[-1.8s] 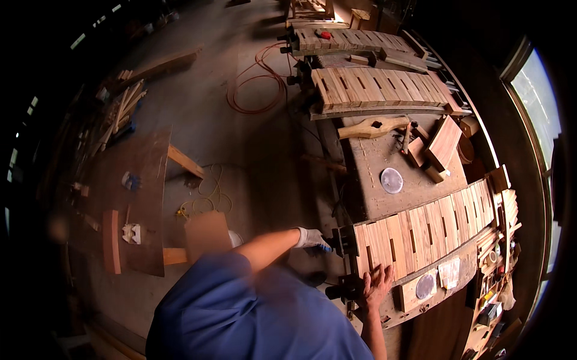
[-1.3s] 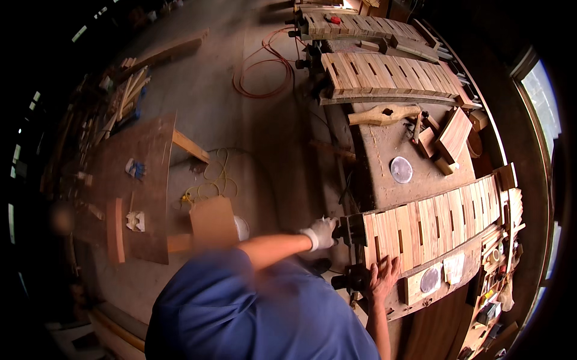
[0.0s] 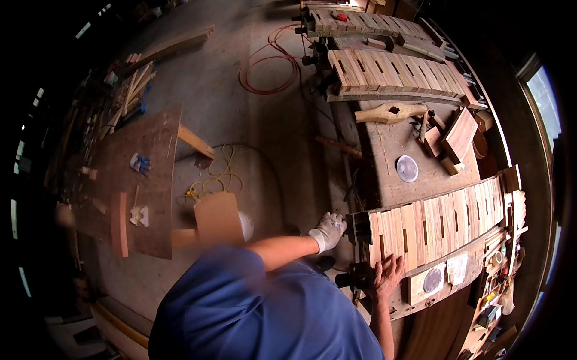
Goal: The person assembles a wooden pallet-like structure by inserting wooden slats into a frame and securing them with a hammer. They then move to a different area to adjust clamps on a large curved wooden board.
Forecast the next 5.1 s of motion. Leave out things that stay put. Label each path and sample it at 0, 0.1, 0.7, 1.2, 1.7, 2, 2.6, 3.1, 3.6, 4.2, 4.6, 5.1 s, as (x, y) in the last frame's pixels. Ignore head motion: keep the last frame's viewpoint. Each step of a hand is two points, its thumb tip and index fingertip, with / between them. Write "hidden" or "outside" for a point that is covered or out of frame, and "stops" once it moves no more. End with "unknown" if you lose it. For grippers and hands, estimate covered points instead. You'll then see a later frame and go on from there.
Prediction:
black metal clamp screw knob: (343, 227) (344, 226) (341, 227) (343, 229) (339, 227) (339, 227) (340, 229) (340, 228) (339, 228) (342, 228) (331, 223) (333, 222)
left hand: (337, 236)/(339, 224) (337, 237)/(340, 222) (336, 233)/(336, 226) (338, 238)/(340, 221) (331, 236)/(331, 234) (333, 233)/(332, 229) (337, 234)/(339, 220) (334, 240)/(334, 231) (339, 236)/(337, 229) (332, 234)/(333, 223) (329, 237)/(330, 228) (334, 230)/(336, 225)

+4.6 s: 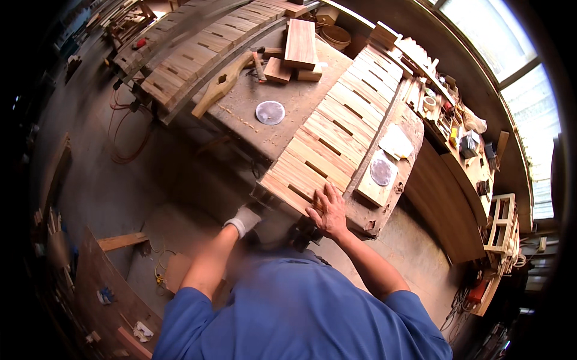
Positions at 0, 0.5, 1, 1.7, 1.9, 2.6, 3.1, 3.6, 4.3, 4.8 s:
black metal clamp screw knob: (255, 209) (251, 209) (253, 208) (253, 209) (254, 209) (253, 209) (253, 209) (264, 215) (260, 219) (257, 222)
left hand: (264, 220)/(259, 212) (258, 214)/(258, 207) (260, 217)/(251, 205) (259, 217)/(257, 214) (259, 216)/(260, 212) (262, 220)/(260, 214) (260, 216)/(256, 206) (267, 225)/(255, 214) (256, 166)/(255, 159) (307, 166)/(321, 142)

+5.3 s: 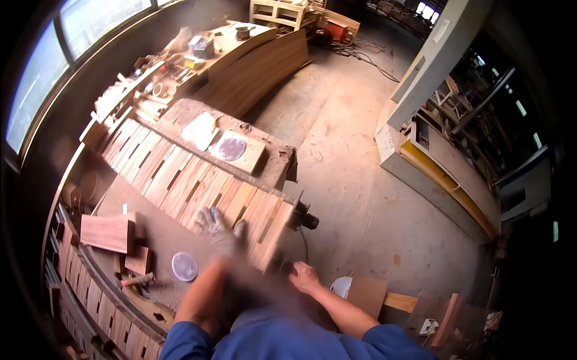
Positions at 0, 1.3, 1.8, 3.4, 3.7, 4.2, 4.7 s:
left hand: (244, 222)/(212, 209) (239, 221)/(211, 208) (244, 219)/(214, 206) (230, 226)/(209, 213) (189, 301)/(165, 299) (188, 320)/(177, 328) (195, 330)/(190, 323)

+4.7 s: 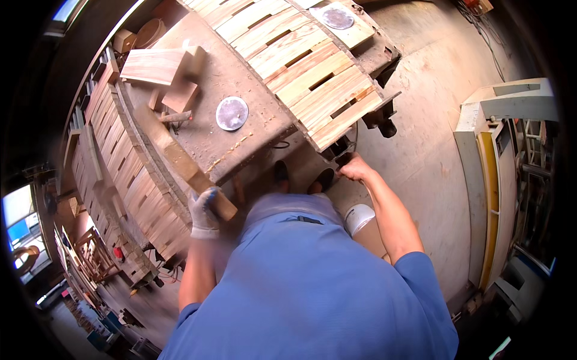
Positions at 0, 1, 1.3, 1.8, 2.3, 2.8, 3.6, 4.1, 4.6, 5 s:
wooden wrench with square hole: (183, 163) (357, 181) (355, 179) (357, 179) (355, 173) (357, 166) (340, 166) (346, 164) stops
left hand: (210, 189)/(208, 180) (341, 200)/(335, 201) (346, 193)/(340, 199) (349, 193)/(343, 199) (338, 177)/(339, 192) (342, 152)/(341, 142) (354, 136)/(352, 134) stops
right hand: (338, 172)/(341, 168) (369, 162)/(358, 164) (361, 151)/(353, 156) (358, 150)/(348, 155) (350, 175)/(356, 168) (322, 201)/(332, 181) (370, 157)/(375, 157) (391, 132)/(399, 117) (391, 112)/(414, 110) (395, 108)/(418, 108)

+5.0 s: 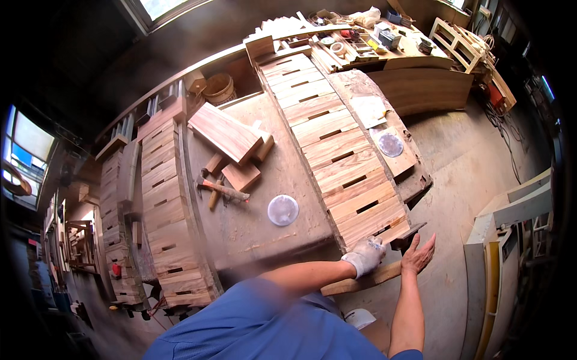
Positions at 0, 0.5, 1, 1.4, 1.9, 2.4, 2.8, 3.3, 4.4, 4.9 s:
left hand: (380, 256)/(378, 253) (381, 256)/(378, 254) (379, 257)/(377, 253) (379, 254)/(377, 252) (378, 255)/(375, 253) (351, 296)/(360, 281) (331, 298)/(331, 280) (330, 299)/(331, 287) (324, 295)/(324, 282) (321, 298)/(321, 288)
right hand: (418, 234)/(436, 234) (423, 235)/(436, 234) (422, 235)/(433, 236) (423, 232)/(432, 236) (423, 232)/(430, 235) (416, 232)/(420, 234) (407, 253)/(412, 254) (409, 262)/(411, 265) (415, 253)/(410, 263) (415, 254)/(404, 262)

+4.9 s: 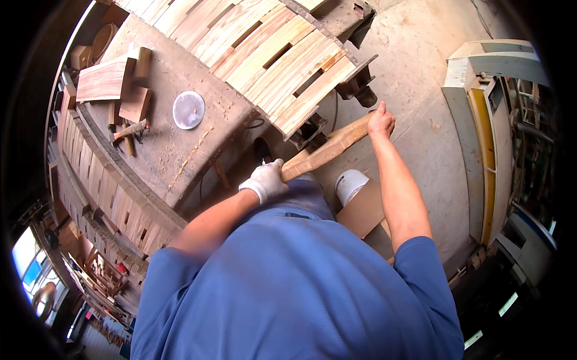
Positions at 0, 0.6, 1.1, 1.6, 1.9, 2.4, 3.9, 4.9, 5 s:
wooden wrench with square hole: (328, 148) (327, 151) (325, 150) (324, 151) (323, 153) (339, 161) (372, 103) stops
left hand: (283, 185)/(280, 172) (283, 188)/(278, 176) (285, 190)/(279, 177) (285, 189)/(279, 175) (285, 193)/(278, 178) (303, 198)/(298, 184) (335, 120)/(329, 96) (347, 145)/(334, 122) (346, 144)/(334, 121)
right hand: (382, 100)/(373, 112) (375, 106)/(366, 111) (370, 108)/(361, 112) (368, 108)/(359, 111) (360, 108)/(354, 112) (375, 119)/(373, 127) (389, 74)/(392, 74) (383, 66)/(381, 67) (383, 66)/(381, 67)

